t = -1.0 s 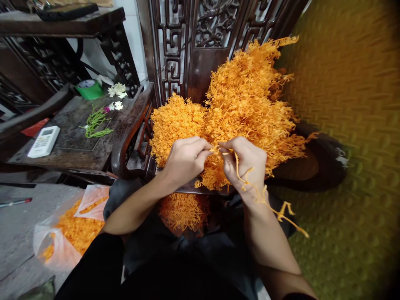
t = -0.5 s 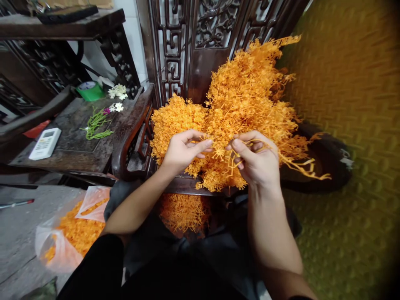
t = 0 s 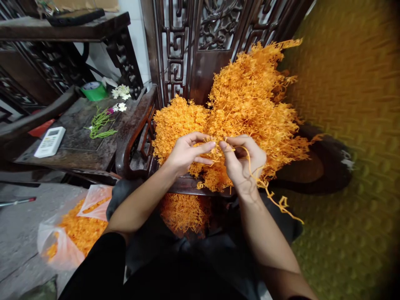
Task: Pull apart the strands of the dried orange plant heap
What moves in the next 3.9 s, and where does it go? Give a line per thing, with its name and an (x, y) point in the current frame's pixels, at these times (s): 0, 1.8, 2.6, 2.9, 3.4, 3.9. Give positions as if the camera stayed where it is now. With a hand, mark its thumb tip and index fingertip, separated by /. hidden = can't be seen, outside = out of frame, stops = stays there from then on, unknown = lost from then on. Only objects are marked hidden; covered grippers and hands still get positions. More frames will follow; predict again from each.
stripped orange plant stem: (258, 182) (202, 236) (202, 236) (202, 236) hidden hidden
branching dried orange plant sprig: hidden hidden hidden hidden (256, 128) (235, 174)
left hand: (216, 143)/(209, 140) (220, 125)/(221, 119) (247, 112)/(243, 103) (267, 139)/(261, 108) (254, 121)/(258, 116) (234, 171)/(233, 169)

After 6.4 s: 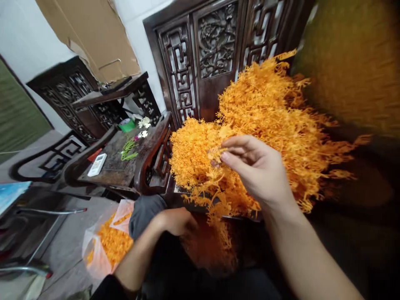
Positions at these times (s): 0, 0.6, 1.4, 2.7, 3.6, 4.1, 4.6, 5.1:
branching dried orange plant sprig: (214, 183) (221, 192) (222, 196) (234, 191) (226, 186) (213, 181) (228, 192) (231, 188)
left hand: (192, 237)/(199, 233) (202, 161)/(213, 155) (217, 160)/(217, 156) (205, 138)/(208, 141) (221, 164)/(217, 157) (220, 164)/(221, 160) (218, 161)/(216, 151) (231, 174)/(227, 158)
right hand: (219, 152)/(224, 144) (210, 156)/(210, 167) (216, 158)/(212, 160) (227, 146)/(227, 157) (225, 156)/(234, 149) (223, 153)/(232, 152) (215, 161)/(217, 156) (224, 157)/(235, 161)

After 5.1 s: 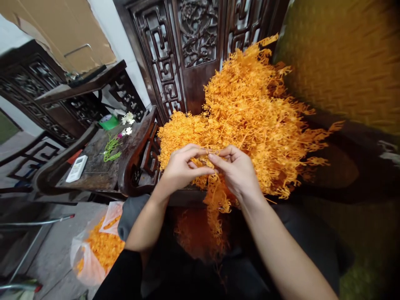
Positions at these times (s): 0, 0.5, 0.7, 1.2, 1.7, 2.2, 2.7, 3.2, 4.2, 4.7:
branching dried orange plant sprig: (216, 185) (214, 193) (207, 187) (208, 185) (201, 182) (205, 183) (198, 189) (203, 191) (211, 187) (209, 184)
left hand: (215, 172)/(211, 156) (200, 154)/(199, 154) (200, 150)/(194, 150) (194, 144)/(191, 145) (201, 159)/(201, 145) (196, 154)/(197, 152) (169, 144)/(171, 144) (189, 161)/(195, 157) (183, 142)/(184, 143) (208, 160)/(204, 156)
right hand: (207, 155)/(219, 157) (200, 158)/(210, 161) (201, 155)/(210, 162) (204, 151)/(211, 151) (198, 152)/(204, 146) (198, 155)/(209, 159) (194, 165)/(208, 176) (193, 166)/(200, 164) (212, 153)/(221, 147) (198, 168)/(203, 143)

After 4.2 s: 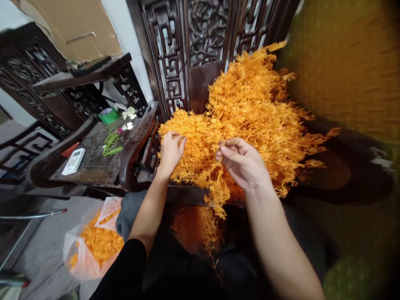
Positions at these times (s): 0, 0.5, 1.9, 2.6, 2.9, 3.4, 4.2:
branching dried orange plant sprig: (217, 183) (214, 181) (220, 193) (218, 185) (222, 161) (217, 183) (229, 167)
left hand: (187, 140)/(187, 140) (214, 157)/(209, 154) (198, 139)/(190, 155) (191, 134)/(192, 152) (240, 195)/(218, 207) (185, 140)/(191, 147) (209, 156)/(200, 170)
right hand: (220, 150)/(227, 145) (205, 165)/(210, 141) (199, 167)/(219, 178) (216, 144)/(208, 156) (232, 133)/(225, 140) (215, 147)/(208, 156) (256, 131)/(239, 137)

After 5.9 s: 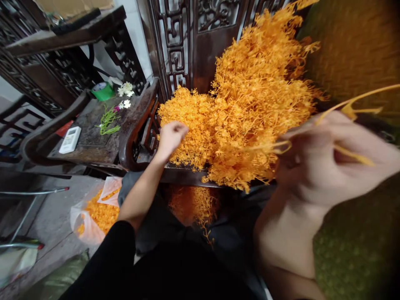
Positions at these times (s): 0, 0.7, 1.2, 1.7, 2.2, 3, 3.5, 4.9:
branching dried orange plant sprig: (294, 137) (258, 158) (210, 159) (215, 150) (220, 170) (217, 168) (233, 148) (233, 160)
left hand: (190, 137)/(190, 138) (195, 158)/(193, 155) (222, 149)/(222, 142) (203, 139)/(204, 141) (205, 140)/(207, 140) (219, 135)/(212, 146) (221, 160)/(211, 169) (219, 135)/(214, 140)
right hand: (288, 126)/(272, 142) (325, 93)/(259, 114) (283, 107)/(242, 92) unknown

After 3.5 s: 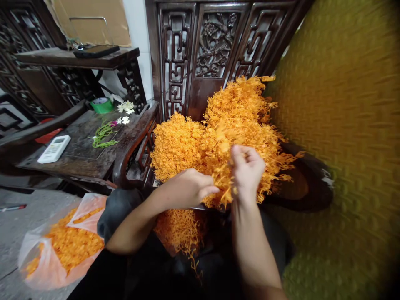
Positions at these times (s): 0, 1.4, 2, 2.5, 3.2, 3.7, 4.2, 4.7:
branching dried orange plant sprig: (225, 173) (226, 185) (224, 185) (226, 183) (220, 192) (250, 175) (221, 222) (253, 198)
left hand: (215, 183)/(205, 191) (215, 162)/(209, 165) (214, 175)/(203, 187) (197, 146)/(195, 159) (195, 152)/(198, 150) (193, 147)/(189, 155) (169, 127)/(172, 137) (177, 141)/(175, 127)
right hand: (229, 148)/(229, 153) (226, 151)/(229, 157) (232, 144)/(230, 160) (232, 150)/(227, 152) (223, 152)/(218, 163) (243, 151)/(240, 163) (205, 179)/(218, 196) (260, 152)/(255, 168)

